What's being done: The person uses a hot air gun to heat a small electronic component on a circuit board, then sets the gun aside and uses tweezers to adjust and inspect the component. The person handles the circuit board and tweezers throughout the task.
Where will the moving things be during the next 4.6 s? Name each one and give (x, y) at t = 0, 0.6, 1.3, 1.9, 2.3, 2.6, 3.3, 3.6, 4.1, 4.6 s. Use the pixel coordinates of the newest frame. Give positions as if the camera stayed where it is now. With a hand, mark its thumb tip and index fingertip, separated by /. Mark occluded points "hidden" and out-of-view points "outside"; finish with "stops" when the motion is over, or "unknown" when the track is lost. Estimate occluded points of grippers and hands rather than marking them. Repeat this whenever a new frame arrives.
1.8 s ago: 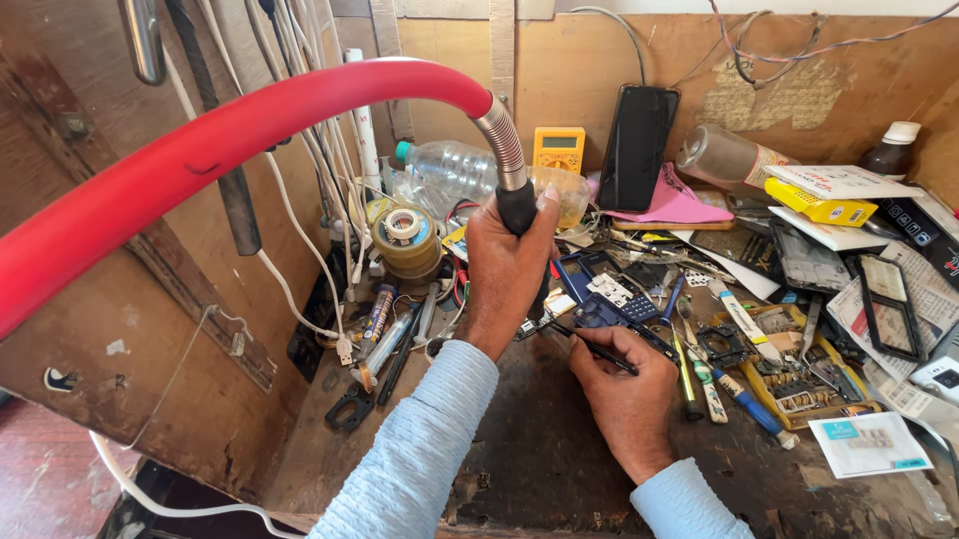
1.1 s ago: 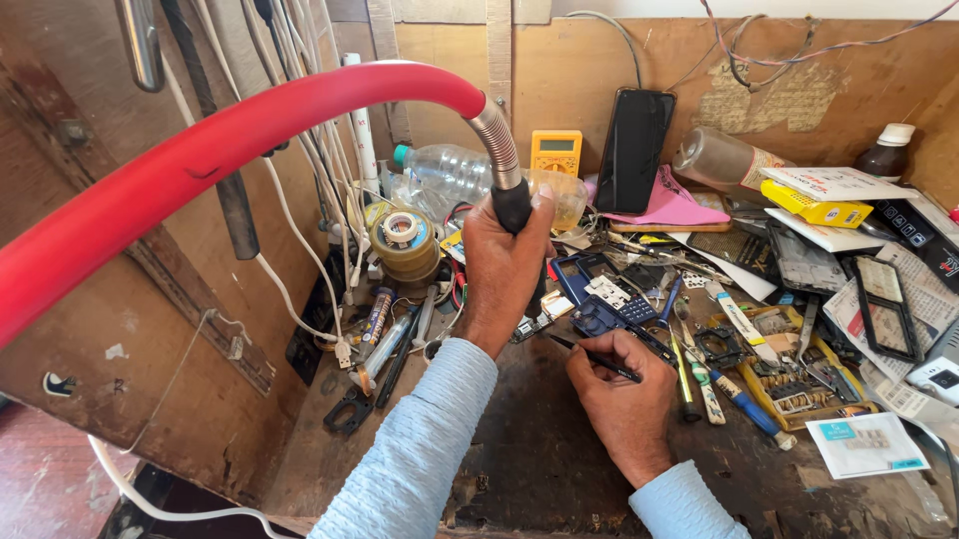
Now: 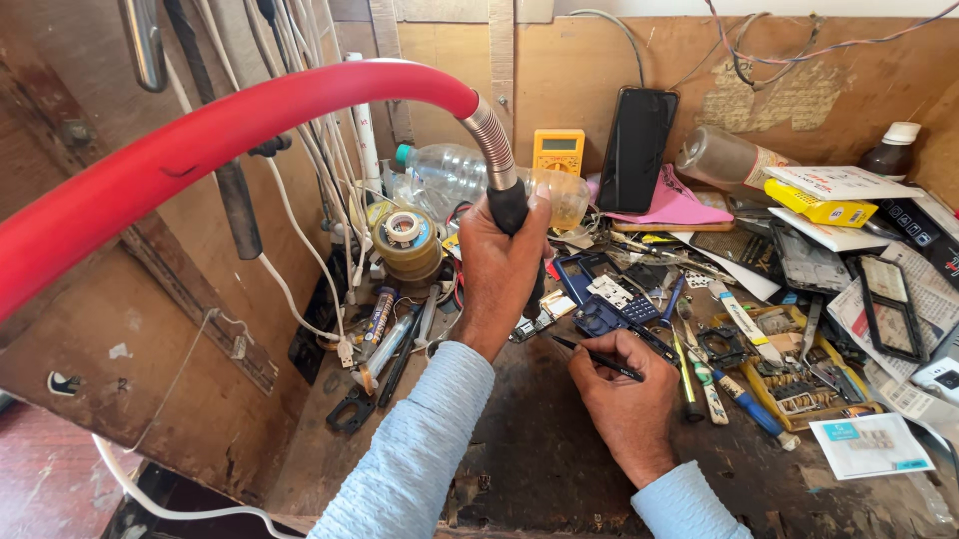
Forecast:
hot air gun with red hose: (509, 208) (522, 191) (541, 161) (551, 159) (543, 162) (539, 158) (559, 181) (557, 179) (568, 189) (563, 179)
black tweezers: (596, 356) (617, 366) (659, 384) (670, 393) (666, 384) (663, 379) (655, 378) (662, 381) (667, 389) (663, 381)
left hand: (548, 195)/(548, 210) (571, 176)/(569, 191) (604, 141)/(599, 163) (624, 137)/(614, 157) (611, 141)/(602, 159) (603, 139)/(597, 161) (618, 163)/(612, 179) (617, 161)/(613, 180) (629, 168)/(621, 186) (623, 160)/(616, 176)
right hand: (577, 349)/(581, 350) (595, 359)/(598, 359) (633, 373)/(637, 374) (642, 382)/(644, 380) (639, 372)/(643, 371) (636, 369)/(641, 369) (635, 369)/(637, 370) (641, 374)/(642, 373) (643, 381)/(644, 380) (638, 371)/(640, 372)

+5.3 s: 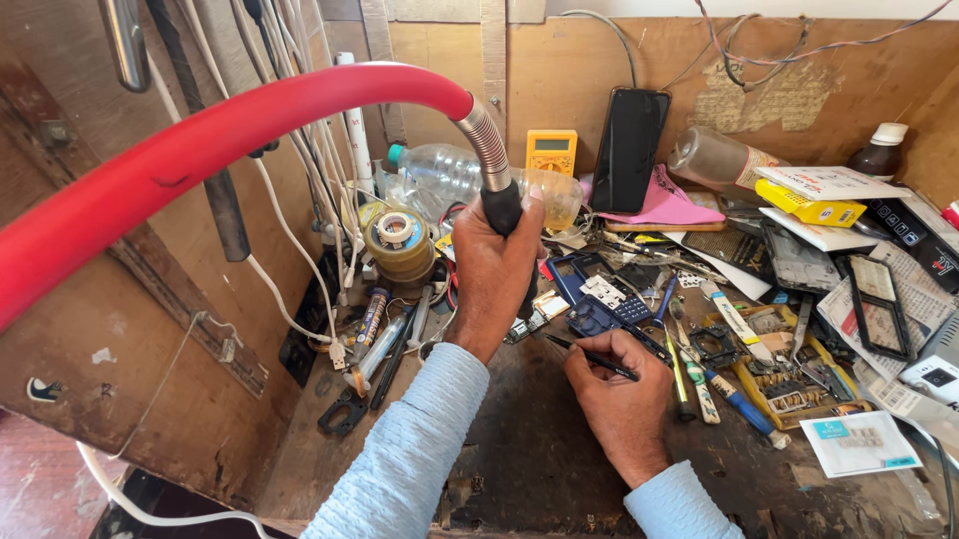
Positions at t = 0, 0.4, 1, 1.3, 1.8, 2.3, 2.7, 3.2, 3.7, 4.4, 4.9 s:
hot air gun with red hose: (502, 210) (514, 209) (512, 228) (508, 227) (512, 230) (504, 238) (500, 239) (499, 247) (482, 232) (470, 211) (483, 217)
black tweezers: (589, 356) (597, 354) (591, 360) (590, 361) (593, 357) (581, 359) (578, 357) (572, 359) (565, 361) (566, 357) (574, 355)
left hand: (541, 195)/(542, 208) (553, 197)/(553, 208) (548, 216)/(548, 226) (544, 216)/(543, 230) (549, 221)/(547, 229) (536, 227)/(537, 238) (531, 230)/(531, 238) (531, 238)/(530, 247) (517, 226)/(518, 235) (507, 201)/(507, 213) (520, 204)/(519, 218)
right hand: (573, 349)/(575, 348) (580, 346)/(581, 345) (575, 353)/(576, 352) (574, 356)/(576, 356) (576, 350)/(577, 350) (566, 354)/(567, 353) (563, 349)/(565, 350) (558, 352)/(559, 352) (549, 357)/(550, 356) (550, 351)/(551, 350) (556, 348)/(558, 347)

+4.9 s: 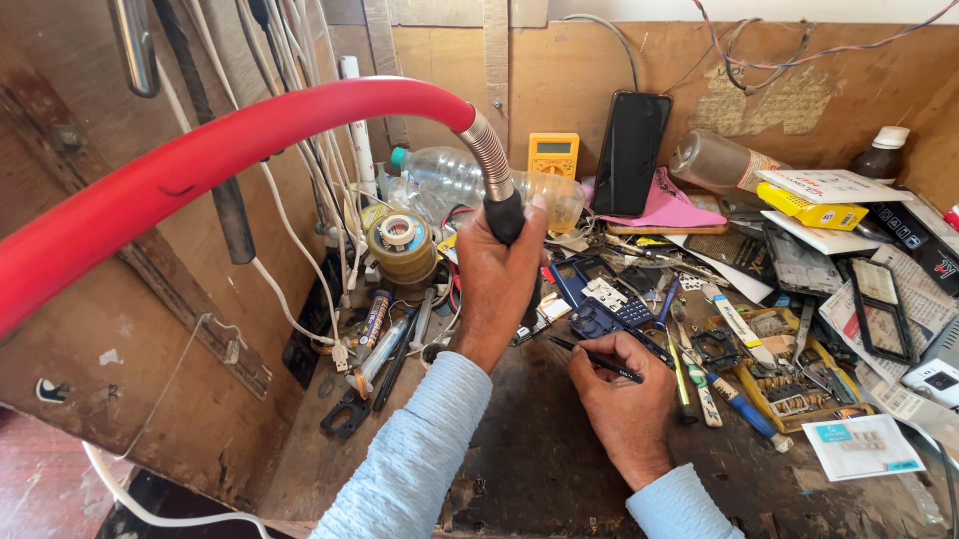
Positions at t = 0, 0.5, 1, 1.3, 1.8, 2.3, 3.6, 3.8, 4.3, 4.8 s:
hot air gun with red hose: (505, 217) (498, 231) (493, 234) (495, 233) (505, 235) (501, 240) (499, 270) (518, 303) (531, 339) (526, 336)
black tweezers: (595, 358) (582, 364) (576, 367) (582, 363) (587, 363) (578, 366) (573, 382) (587, 393) (590, 407) (584, 407)
left hand: (544, 203)/(542, 218) (536, 221)/(535, 228) (530, 226)/(531, 231) (531, 221)/(534, 230) (542, 225)/(540, 233) (535, 233)/(533, 238) (529, 262)/(527, 266) (538, 288)/(538, 297) (548, 336)/(547, 340) (544, 333)/(544, 336)
right hand: (576, 350)/(578, 349) (564, 358)/(567, 357) (558, 361)/(562, 360) (564, 356)/(567, 355) (568, 356)/(571, 355) (562, 360)/(563, 360) (556, 374)/(559, 374) (574, 387)/(576, 386) (578, 402)/(579, 402) (572, 402)/(574, 403)

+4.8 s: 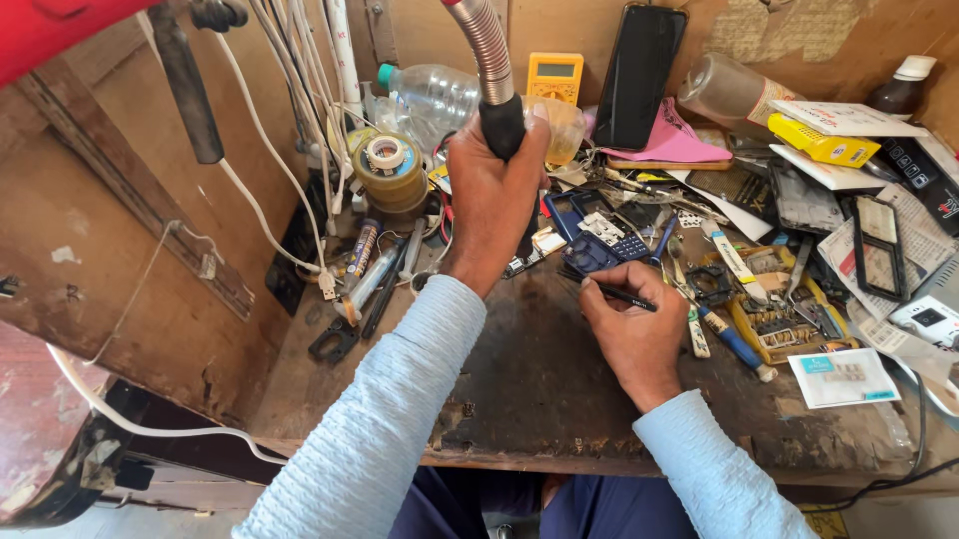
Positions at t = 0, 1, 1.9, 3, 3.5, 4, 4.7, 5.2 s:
hot air gun with red hose: (503, 127) (538, 122) (557, 123) (525, 104) (523, 105) (528, 99) (524, 107) (523, 112)
black tweezers: (610, 290) (649, 291) (657, 278) (634, 275) stops
left hand: (542, 117)/(542, 129) (583, 112)/(574, 129) (603, 110)/(601, 131) (571, 89)/(564, 110) (572, 89)/(566, 118) (574, 89)/(570, 99) (571, 97)/(567, 111) (570, 105)/(569, 120)
right hand: (588, 282)/(591, 283) (626, 282)/(627, 282) (633, 271)/(635, 272) (613, 267)/(616, 271) stops

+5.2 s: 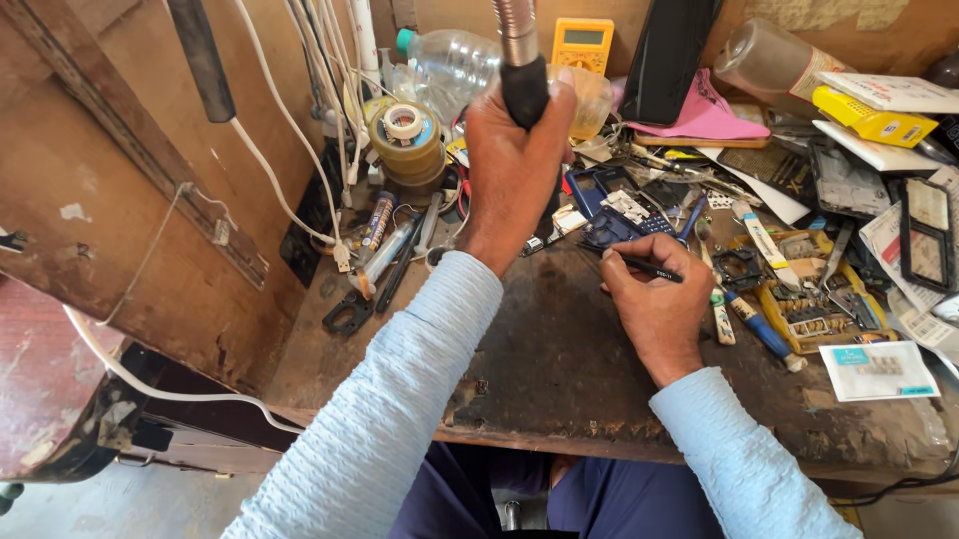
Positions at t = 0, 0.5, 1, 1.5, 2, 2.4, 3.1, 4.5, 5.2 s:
hot air gun with red hose: (524, 93) (531, 93) (521, 84) (529, 83) (524, 77) (518, 78) (528, 74) (521, 84) (509, 74)
left hand: (571, 88)/(570, 103) (575, 87)/(572, 104) (568, 79)/(565, 96) (577, 78)/(569, 89) (573, 62)/(569, 84) (567, 67)/(565, 84) (572, 66)/(572, 77) (566, 75)/(558, 88) (556, 59)/(551, 78)

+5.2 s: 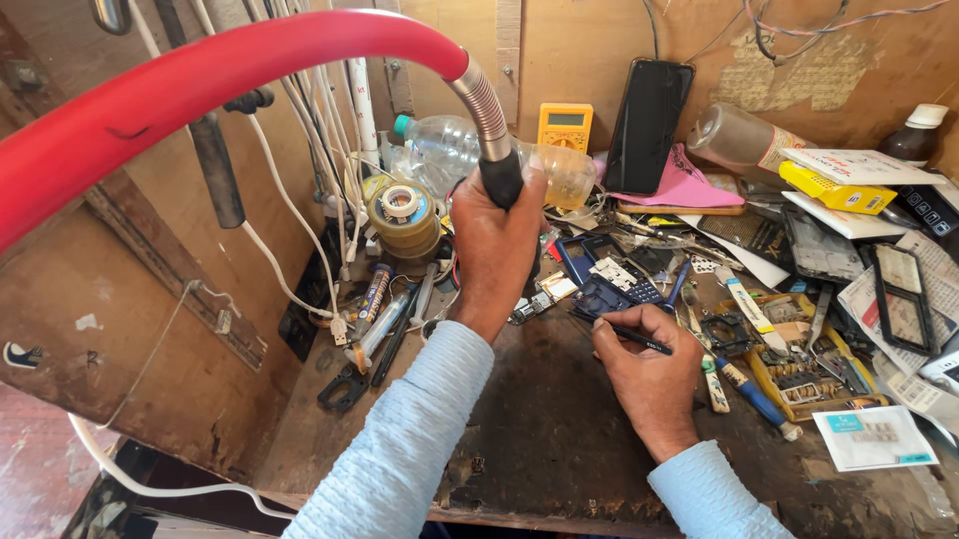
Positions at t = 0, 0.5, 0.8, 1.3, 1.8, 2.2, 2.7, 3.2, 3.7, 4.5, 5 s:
left hand: (544, 167)/(540, 182) (554, 175)/(554, 189) (544, 168)/(542, 181) (547, 174)/(543, 194) (555, 177)/(555, 189) (557, 183)/(553, 198) (553, 174)/(551, 189) (542, 171)/(543, 189) (554, 180)/(549, 193) stops

